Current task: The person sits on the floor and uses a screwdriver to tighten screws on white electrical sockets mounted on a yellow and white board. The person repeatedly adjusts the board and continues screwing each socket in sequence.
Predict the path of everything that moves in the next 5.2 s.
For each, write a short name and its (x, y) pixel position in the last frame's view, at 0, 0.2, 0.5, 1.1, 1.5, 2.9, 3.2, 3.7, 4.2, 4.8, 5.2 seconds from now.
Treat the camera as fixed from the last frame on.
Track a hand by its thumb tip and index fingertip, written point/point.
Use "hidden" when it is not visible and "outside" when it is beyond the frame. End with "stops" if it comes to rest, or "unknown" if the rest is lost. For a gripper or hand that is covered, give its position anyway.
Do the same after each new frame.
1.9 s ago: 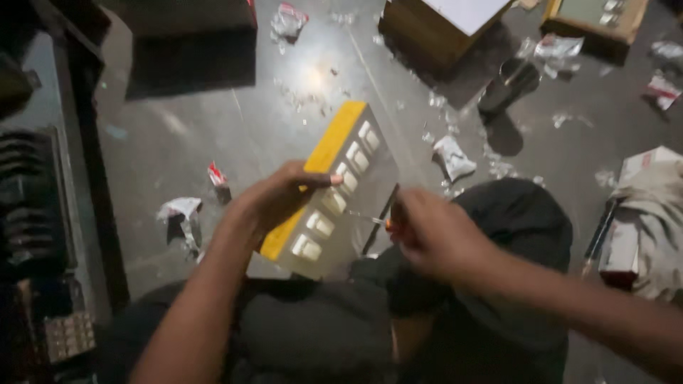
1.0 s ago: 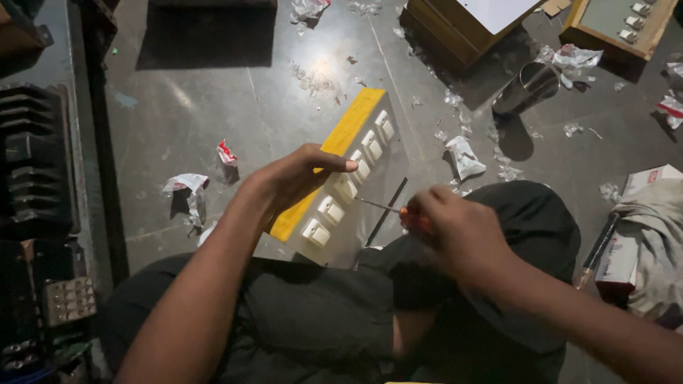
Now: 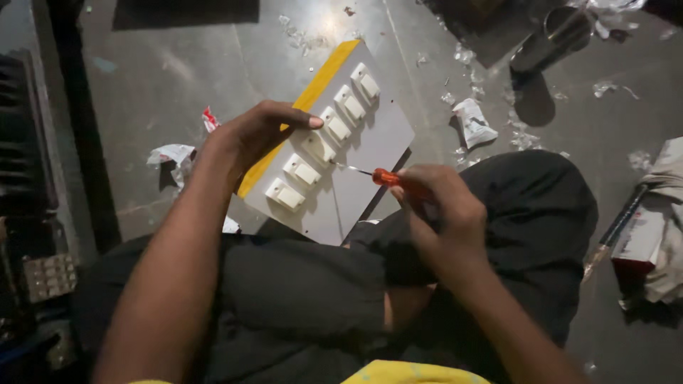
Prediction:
orange-handled screwdriver: (382, 176) (383, 184) (384, 187) (392, 180) (393, 180) (392, 187) (388, 184) (384, 184) (388, 181) (393, 175) (394, 177)
left hand: (314, 125)/(322, 128) (311, 124)/(319, 123) (317, 129)/(322, 130) (330, 130)/(333, 132) (328, 132)/(335, 135) (312, 122)/(319, 122) (310, 127)/(314, 126) (312, 127)/(317, 125) (319, 128)/(325, 126) (332, 128)/(337, 130) (324, 130)/(329, 129)
right hand: (399, 195)/(407, 175) (402, 202)/(408, 185) (400, 205)/(409, 189) (417, 204)/(425, 182) (431, 210)/(420, 187) (413, 201)/(421, 188) (405, 199)/(413, 186) (406, 191)/(412, 189) (400, 199)/(427, 172) (421, 200)/(424, 175) (429, 217)/(424, 190)

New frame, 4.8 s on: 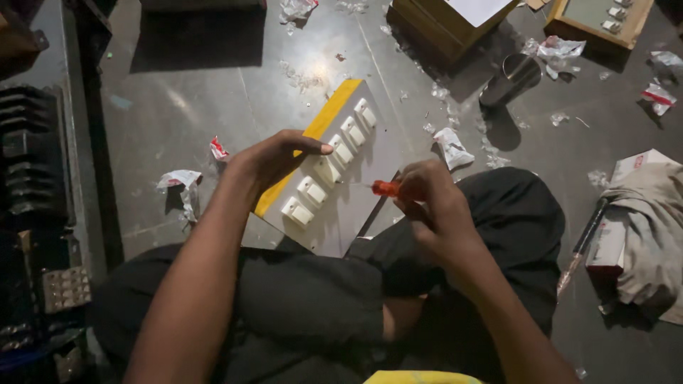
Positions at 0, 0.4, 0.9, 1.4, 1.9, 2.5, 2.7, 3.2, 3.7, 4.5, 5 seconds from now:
orange-handled screwdriver: (381, 188) (382, 191) (382, 194) (386, 192) (385, 189) (392, 200) (391, 199) (381, 200) (374, 204) (386, 215) (394, 214)
left hand: (327, 150)/(330, 154) (321, 152)/(323, 153) (322, 153)/(321, 155) (326, 152)/(323, 152) (328, 155)/(325, 157) (332, 156)/(334, 157) (319, 150)/(325, 151) (305, 146)/(312, 144) (309, 152)/(318, 154) (341, 170)/(345, 173) (345, 170)/(352, 173)
right hand: (406, 210)/(408, 186) (413, 225)/(408, 200) (415, 218)/(407, 200) (411, 215)/(395, 196) (390, 206)/(404, 193) (399, 211)/(399, 193) (391, 211)/(396, 200) (388, 209)/(389, 196) (379, 212)/(379, 202) (407, 241)/(397, 213) (393, 224)/(401, 206)

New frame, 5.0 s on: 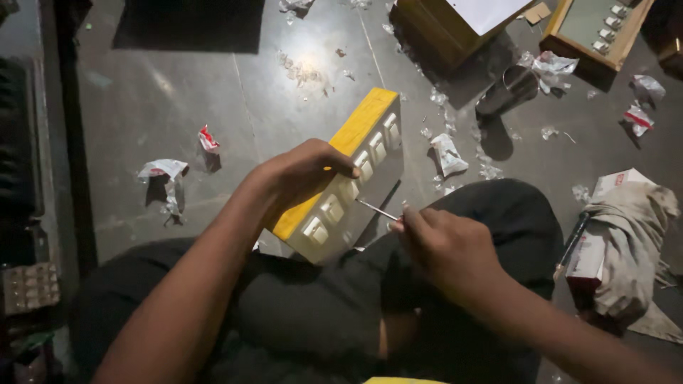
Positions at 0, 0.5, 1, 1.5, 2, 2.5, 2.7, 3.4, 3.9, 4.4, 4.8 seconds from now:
yellow and white switch board: (341, 176) (336, 173) (319, 167) (313, 152) (316, 150) (314, 153) (315, 151) (319, 156) (314, 158) stops
orange-handled screwdriver: (400, 221) (395, 218) (378, 200) (368, 185) (369, 186) (368, 186) (368, 184) (379, 184) (379, 193) (378, 188) (377, 187)
left hand: (352, 173)/(355, 176) (345, 170)/(348, 175) (320, 154)/(318, 157) (296, 131)/(306, 126) (297, 135)/(301, 129) (297, 134)/(309, 129) (301, 136)/(309, 134) (314, 149)/(320, 149) (315, 159)/(317, 162) (312, 159)/(315, 161) (309, 160)/(317, 161)
right hand: (398, 231)/(407, 213) (396, 231)/(406, 223) (383, 211)/(389, 203) (383, 209)/(375, 180) (374, 201)/(375, 181) (372, 201)/(372, 180) (371, 198)/(370, 181) (382, 198)/(392, 188) (383, 204)/(395, 200) (400, 211)/(388, 180) (385, 200)/(387, 182)

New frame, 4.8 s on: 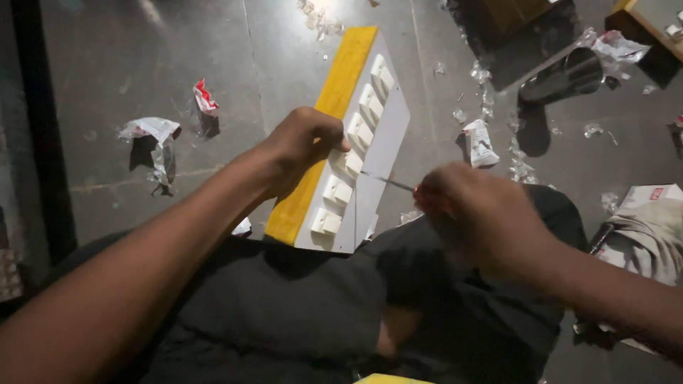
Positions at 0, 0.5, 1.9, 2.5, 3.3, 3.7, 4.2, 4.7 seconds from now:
yellow and white switch board: (344, 144) (348, 146) (346, 147) (348, 146) (363, 146) (363, 142) (358, 138) (355, 137)
orange-handled screwdriver: (415, 191) (418, 192) (427, 194) (427, 196) (432, 190) (428, 188) (417, 184) (426, 186)
left hand: (336, 144)/(345, 146) (344, 156)/(345, 161) (344, 160)/(343, 163) (339, 143)/(348, 150) (354, 205)/(327, 161) (352, 202)/(321, 148) (354, 202)/(321, 144) (353, 202)/(320, 142)
right hand: (423, 208)/(427, 186) (425, 196)/(430, 199) (445, 223)/(443, 193) (428, 206)/(433, 201) (467, 195)/(466, 187) (464, 190)/(461, 182) (445, 192)/(450, 179) (459, 186)/(469, 163)

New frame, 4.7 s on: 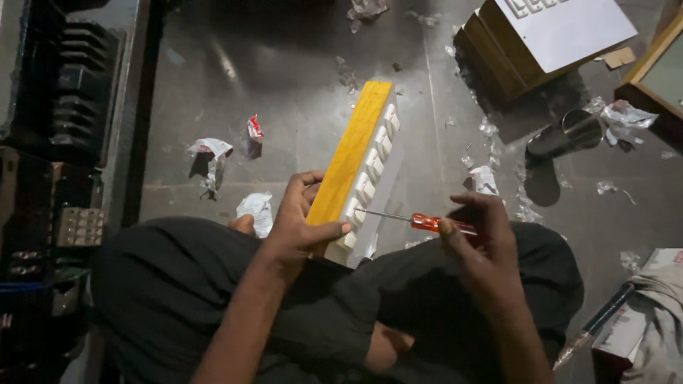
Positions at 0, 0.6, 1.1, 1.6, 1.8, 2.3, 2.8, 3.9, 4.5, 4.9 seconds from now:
yellow and white switch board: (357, 173) (354, 171) (355, 175) (353, 174) (352, 172) (351, 167) (353, 169) (344, 180) (359, 177) (358, 175)
orange-handled screwdriver: (417, 221) (415, 222) (413, 235) (405, 233) (409, 233) (407, 234) (407, 239) (414, 245) (407, 254) (406, 251)
left hand: (349, 227)/(330, 174) (343, 226)/(326, 173) (342, 229)/(329, 182) (338, 227)/(328, 183) (336, 229)/(329, 185) (337, 229)/(326, 185) (340, 232)/(327, 188) (332, 236)/(340, 206) (335, 229)/(341, 194) (331, 225)/(336, 194)
right hand: (445, 224)/(457, 205) (442, 240)/(460, 217) (427, 256)/(431, 232) (420, 264)/(408, 225) (409, 231)/(411, 251) (405, 248)/(417, 239) (411, 249)/(406, 244) (413, 259)/(417, 240) (410, 265)/(412, 248) (408, 265)/(412, 243)

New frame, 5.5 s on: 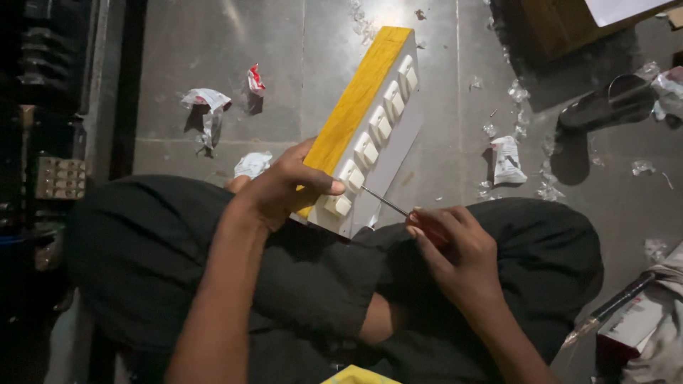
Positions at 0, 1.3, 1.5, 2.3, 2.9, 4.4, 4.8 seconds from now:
yellow and white switch board: (360, 130) (368, 130) (366, 129) (377, 133) (381, 138) (373, 138) (361, 133)
orange-handled screwdriver: (411, 218) (420, 202) (420, 202) (429, 204) (433, 211) (424, 211) (415, 205)
left hand: (334, 186)/(347, 156) (326, 179)/(343, 152) (325, 180)/(345, 154) (346, 181)/(344, 156) (354, 185)/(357, 160) (343, 191)/(359, 166) (335, 191)/(352, 157)
right hand: (416, 234)/(421, 209) (444, 218)/(457, 206) (443, 230)/(459, 210) (445, 219)/(464, 209) (456, 216)/(476, 213) (426, 222)/(433, 216) (417, 228)/(420, 205)

